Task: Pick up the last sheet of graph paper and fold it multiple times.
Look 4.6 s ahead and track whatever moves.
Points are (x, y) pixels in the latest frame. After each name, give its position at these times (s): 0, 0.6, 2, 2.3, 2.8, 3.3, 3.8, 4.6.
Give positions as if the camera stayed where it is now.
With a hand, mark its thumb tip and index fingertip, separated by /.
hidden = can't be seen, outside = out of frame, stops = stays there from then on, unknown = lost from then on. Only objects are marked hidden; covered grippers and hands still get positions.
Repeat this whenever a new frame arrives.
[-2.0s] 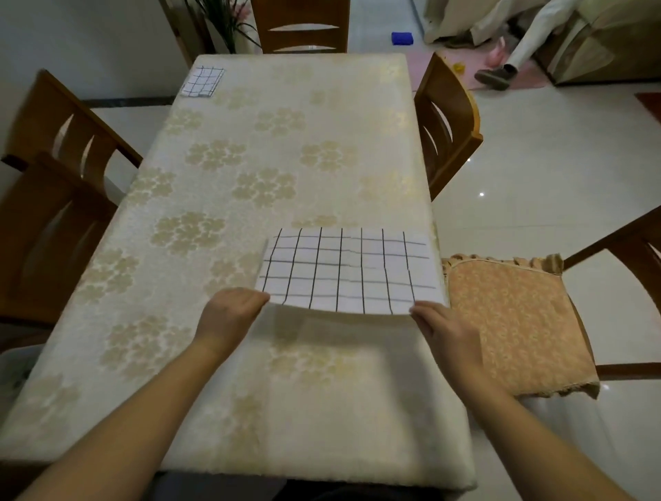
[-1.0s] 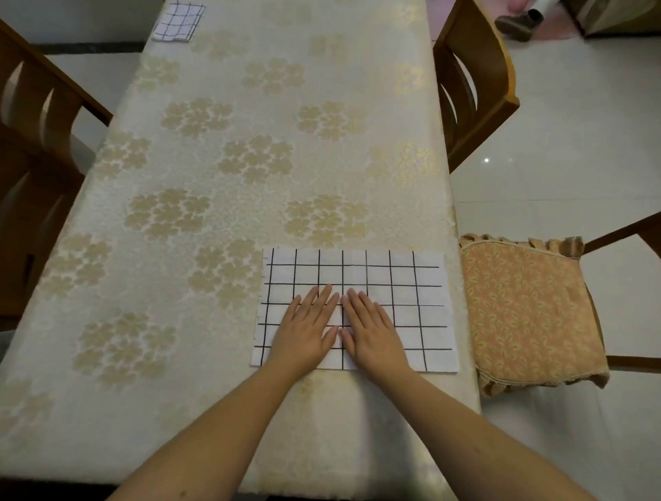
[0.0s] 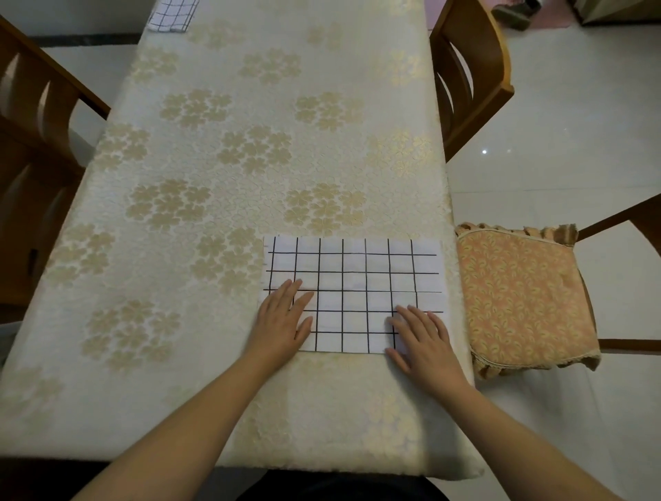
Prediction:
white black-grid graph paper sheet: (353, 293) (354, 294) (291, 384) (282, 405) (266, 389) (269, 357) (274, 356) (275, 356)
left hand: (309, 316)/(308, 290) (339, 377)/(343, 360) (260, 450)/(274, 443) (218, 460)/(228, 458) (195, 416)/(200, 409) (208, 371)/(204, 364) (210, 363)/(207, 369) (246, 371)/(235, 338)
right hand: (390, 344)/(394, 317) (407, 357)/(403, 350) (357, 489)/(349, 434) (375, 484)/(360, 469) (319, 428)/(325, 409) (316, 347)/(321, 344) (323, 346)/(329, 354) (252, 357)/(254, 329)

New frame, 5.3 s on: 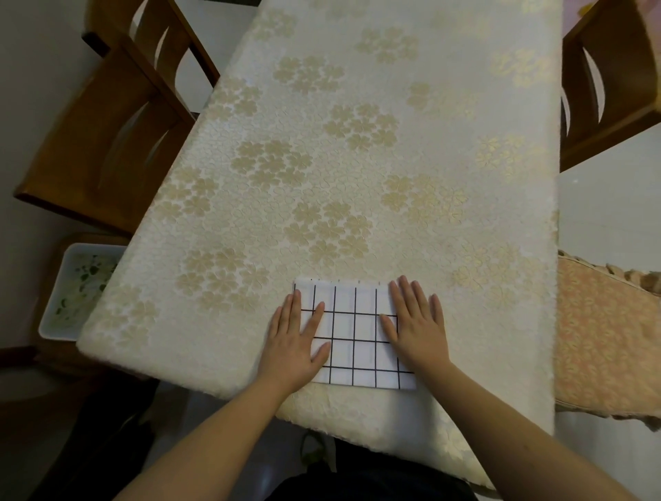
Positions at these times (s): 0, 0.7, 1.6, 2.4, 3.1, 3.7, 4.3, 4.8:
white black-grid graph paper sheet: (353, 333) (352, 334) (360, 341) (345, 347) (351, 313) (355, 310) stops
left hand: (326, 339)/(316, 302) (288, 348)/(277, 351) (305, 288)/(304, 275) (266, 379)/(302, 353) (307, 319)/(308, 318) (307, 311)/(304, 310) (311, 305)/(305, 308) (309, 312)/(305, 307)
right hand: (385, 315)/(395, 283) (388, 291)/(398, 282) (412, 370)/(427, 356) (395, 404)/(378, 378) (397, 339)/(393, 313) (365, 343)/(369, 309) (331, 348)/(336, 316) (326, 351)/(327, 318)

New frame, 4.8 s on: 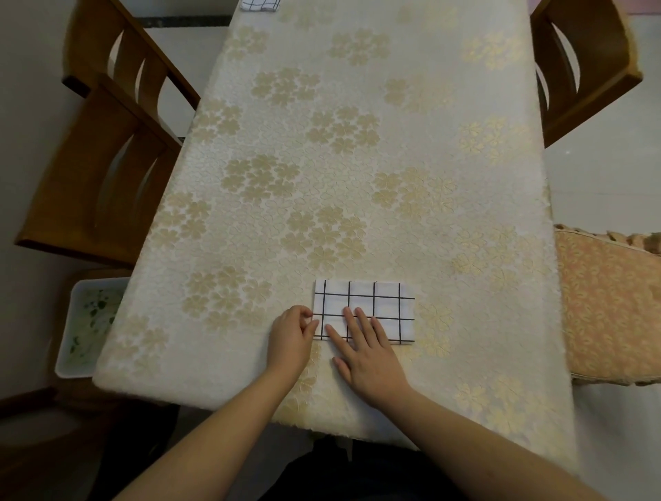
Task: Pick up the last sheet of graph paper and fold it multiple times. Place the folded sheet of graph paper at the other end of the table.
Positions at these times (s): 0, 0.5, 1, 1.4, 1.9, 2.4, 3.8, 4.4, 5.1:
white black-grid graph paper sheet: (365, 312) (365, 312) (365, 312) (363, 312) (366, 306) (378, 300) (420, 435) outside outside
left hand: (315, 319)/(311, 315) (315, 325)/(311, 314) (315, 327)/(309, 314) (317, 324)/(306, 321) (330, 307)/(317, 303) (340, 296)/(347, 295) (355, 406)/(360, 406) outside outside
right hand: (337, 354)/(333, 322) (358, 355)/(359, 323) (415, 356)/(419, 323) (414, 353)/(415, 323) (409, 349)/(414, 326) (400, 327)/(438, 294) (486, 490)/(479, 477) outside outside

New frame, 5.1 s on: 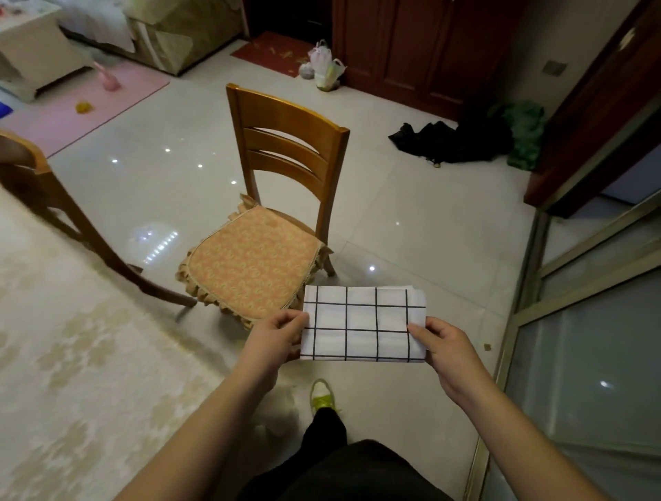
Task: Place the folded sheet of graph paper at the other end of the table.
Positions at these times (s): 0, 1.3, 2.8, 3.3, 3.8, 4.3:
white black-grid graph paper sheet: (364, 323) (451, 137) (372, 38) (314, 44) (258, 32) (202, 20)
left hand: (305, 316)/(311, 325) (414, 127)/(415, 133) (349, 43)/(353, 43) (294, 53)/(295, 56) (242, 43)/(237, 39) (190, 29)/(184, 27)
right hand: (410, 326)/(401, 322) (482, 141)/(477, 138) (388, 33)/(384, 33) (327, 34)/(322, 33) (268, 24)/(262, 23) (209, 11)/(204, 10)

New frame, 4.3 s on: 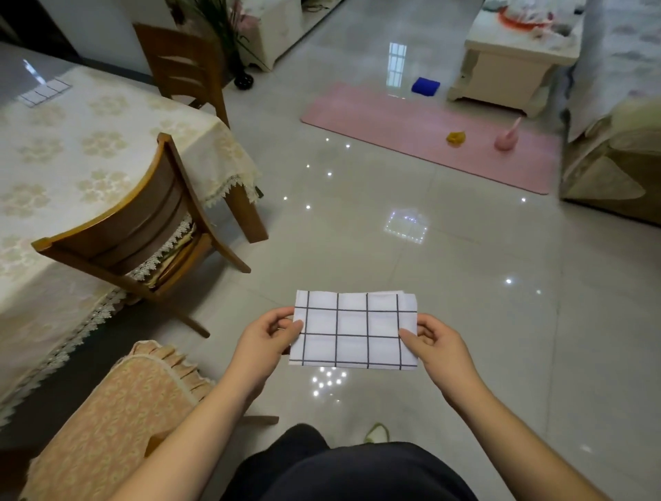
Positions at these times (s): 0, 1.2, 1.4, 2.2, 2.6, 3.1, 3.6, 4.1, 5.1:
white black-grid graph paper sheet: (353, 330) (297, 150) (305, 122) (264, 62) (254, 44) (251, 10) outside outside outside
left hand: (300, 322)/(301, 310) (263, 157)/(263, 155) (272, 131)/(272, 130) (237, 68)/(237, 66) (230, 51)/(228, 45) (230, 14)/(226, 12) (204, 3)/outside outside (117, 1)/(113, 0)
right hand: (401, 332)/(398, 322) (324, 140)/(320, 131) (329, 110)/(327, 104) (285, 53)/(281, 49) (274, 37)/(271, 33) (269, 4)/(264, 0) outside outside outside

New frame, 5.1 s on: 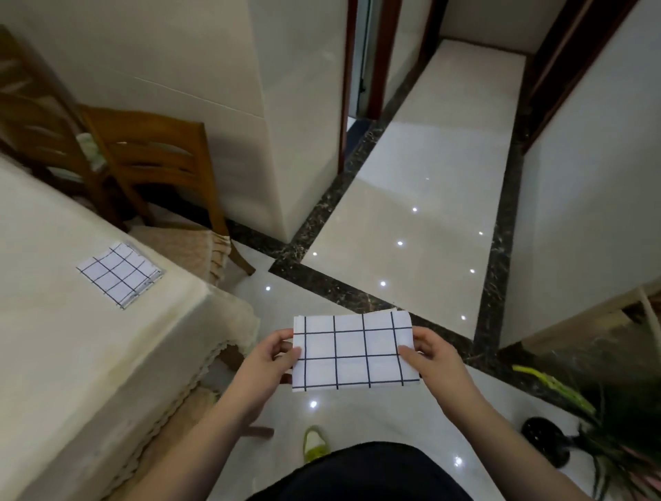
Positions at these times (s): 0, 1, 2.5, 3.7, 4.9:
white black-grid graph paper sheet: (354, 350) (287, 203) (115, 249) (113, 265) (126, 276)
left hand: (298, 347)/(304, 333) (249, 222)/(245, 215) (124, 278)/(115, 281) (124, 271)/(110, 282) (148, 266)/(119, 309)
right hand: (399, 348)/(397, 330) (314, 189)/(308, 180) (113, 230)/(105, 234) (96, 261)/(93, 273) (114, 266)/(87, 281)

